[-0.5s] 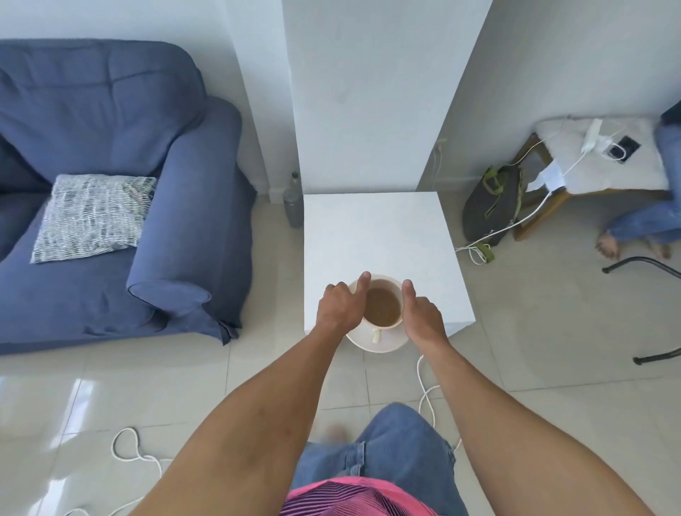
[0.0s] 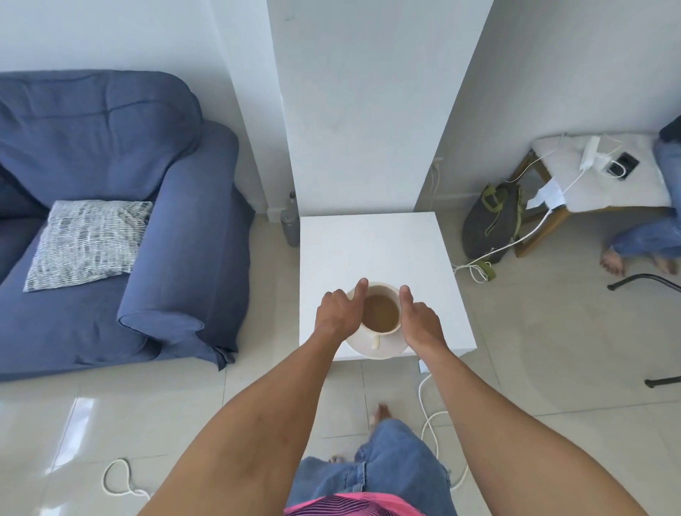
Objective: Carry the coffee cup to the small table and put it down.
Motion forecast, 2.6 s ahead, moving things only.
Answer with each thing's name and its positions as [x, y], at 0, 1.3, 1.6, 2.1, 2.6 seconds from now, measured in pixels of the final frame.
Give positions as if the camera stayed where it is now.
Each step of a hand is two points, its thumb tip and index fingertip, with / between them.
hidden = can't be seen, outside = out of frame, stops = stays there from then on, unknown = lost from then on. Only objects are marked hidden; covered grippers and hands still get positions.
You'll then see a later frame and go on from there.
cream coffee cup with saucer: [379, 316] [389, 245] [380, 241] [375, 252] [372, 259]
left hand: [365, 282]/[346, 312] [374, 223]/[365, 243] [368, 218]/[362, 241] [363, 236]/[359, 252] [361, 246]/[356, 259]
right hand: [403, 285]/[403, 314] [404, 219]/[402, 245] [396, 222]/[392, 243] [387, 237]/[386, 251] [385, 246]/[382, 258]

